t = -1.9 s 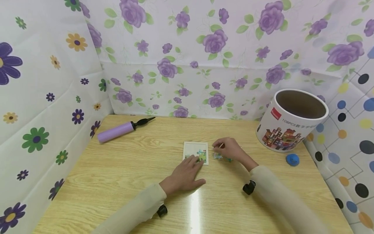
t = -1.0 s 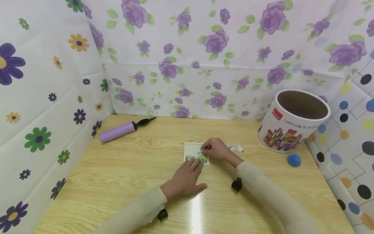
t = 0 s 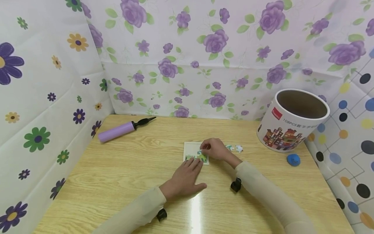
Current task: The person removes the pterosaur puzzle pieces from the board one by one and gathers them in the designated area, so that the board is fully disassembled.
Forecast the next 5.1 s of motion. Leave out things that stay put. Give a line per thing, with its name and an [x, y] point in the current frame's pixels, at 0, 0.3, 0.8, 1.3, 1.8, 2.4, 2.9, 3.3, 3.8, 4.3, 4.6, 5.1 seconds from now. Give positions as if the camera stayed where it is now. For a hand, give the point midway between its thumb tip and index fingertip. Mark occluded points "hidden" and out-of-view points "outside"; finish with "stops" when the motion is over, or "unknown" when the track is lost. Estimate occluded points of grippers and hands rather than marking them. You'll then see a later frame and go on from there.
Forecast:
white and teal puzzle piece: [200, 153] [200, 153] [204, 151] [224, 150] [240, 155] stops
right hand: [198, 149] [198, 148] [201, 146] [222, 146] [237, 150] [237, 153] [235, 153] [229, 151] [211, 149] [196, 150] [190, 151] [186, 153]

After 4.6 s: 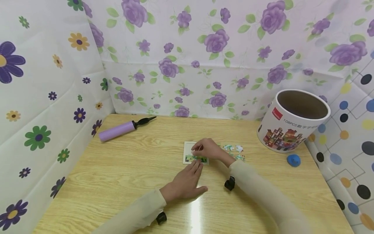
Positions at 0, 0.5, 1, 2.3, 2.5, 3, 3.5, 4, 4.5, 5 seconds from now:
green puzzle piece with dark corner: [189, 158] [189, 159] [189, 158] [211, 154] [215, 156] [219, 163] [219, 166] stops
right hand: [190, 151] [187, 153] [187, 154] [209, 149] [213, 151] [217, 158] [216, 162] [215, 159] [203, 153] [198, 151]

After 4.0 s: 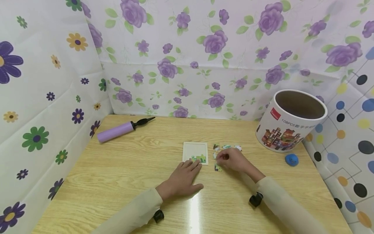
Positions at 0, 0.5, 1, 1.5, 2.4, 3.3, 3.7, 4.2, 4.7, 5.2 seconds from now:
green and pale blue puzzle piece: [196, 158] [196, 158] [196, 158] [194, 160] [194, 159] [214, 156] [223, 160] [229, 167] stops
right hand: [214, 159] [203, 153] [197, 151] [190, 156] [190, 156] [209, 151] [219, 155] [224, 161] stops

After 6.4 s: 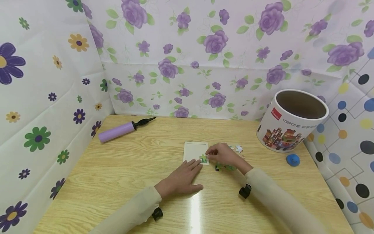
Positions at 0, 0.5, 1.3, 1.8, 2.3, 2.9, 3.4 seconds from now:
green leafy corner puzzle piece: [203, 159] [204, 159] [204, 159] [204, 158] [215, 159] [232, 163] [242, 167]
right hand: [204, 155] [200, 155] [200, 155] [202, 154] [211, 152] [229, 156] [239, 160]

